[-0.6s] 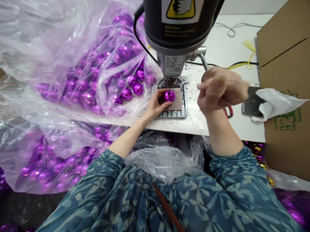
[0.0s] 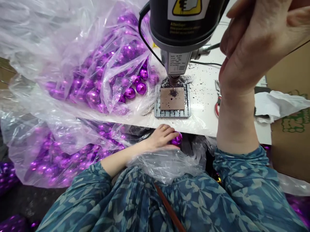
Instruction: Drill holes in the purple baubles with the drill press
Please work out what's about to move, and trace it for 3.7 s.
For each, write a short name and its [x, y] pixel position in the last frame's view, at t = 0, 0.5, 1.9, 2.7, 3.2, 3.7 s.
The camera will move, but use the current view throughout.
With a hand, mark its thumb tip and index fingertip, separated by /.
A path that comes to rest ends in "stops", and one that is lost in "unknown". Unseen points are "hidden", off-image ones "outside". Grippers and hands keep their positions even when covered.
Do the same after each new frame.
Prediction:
drill press feed lever: [214, 46] [213, 45] [219, 47] [208, 62] [211, 54] [214, 43]
shiny purple bauble: [141, 88] [143, 87] [173, 95] [173, 95] [178, 133] hidden
shiny purple bauble: [130, 93] [130, 93] [130, 93] [130, 93] [130, 93] [127, 87]
left hand: [179, 145]/[178, 133] [145, 90]/[142, 81] [174, 102]/[170, 90] [174, 103]/[170, 91] [181, 142]/[181, 130] [140, 91]/[137, 87]

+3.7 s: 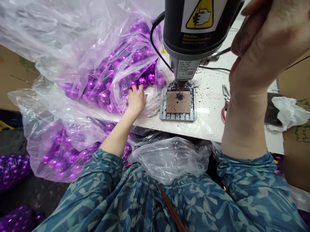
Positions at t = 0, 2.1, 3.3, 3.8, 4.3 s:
shiny purple bauble: [135, 90] [179, 99] [176, 104] [180, 137] hidden
left hand: [147, 94]/[144, 90] [182, 106]/[177, 94] [182, 110]/[175, 101] [163, 108]/[164, 108] [150, 81]/[146, 75]

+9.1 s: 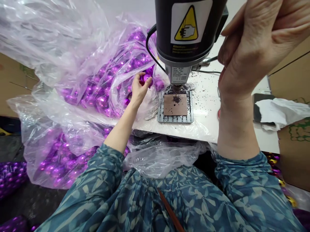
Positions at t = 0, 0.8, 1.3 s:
shiny purple bauble: [147, 80] [175, 100] [176, 102]
left hand: [155, 78]/[148, 74] [176, 103]/[170, 95] [178, 109]/[174, 96]

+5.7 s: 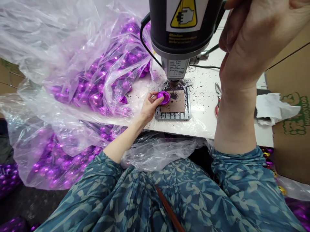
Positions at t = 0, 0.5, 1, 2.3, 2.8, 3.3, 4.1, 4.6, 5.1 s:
drill press feed lever: [213, 49] [214, 50] [214, 50] [207, 64] [212, 55] [210, 52] [213, 53] [214, 50] [215, 47]
shiny purple bauble: [163, 97] [169, 96] [173, 99] [173, 99] [171, 101] [169, 144] hidden hidden hidden
clear plastic bag: [160, 153] [160, 153] [160, 153] [160, 153] [160, 153] [160, 153] [174, 172] [168, 162] [168, 162]
left hand: [164, 96]/[157, 94] [172, 97]/[166, 90] [175, 105]/[171, 92] [174, 105]/[171, 93] [174, 108]/[168, 98] [170, 150]/[173, 140] [192, 178]/[205, 177] [148, 82]/[150, 81] unknown

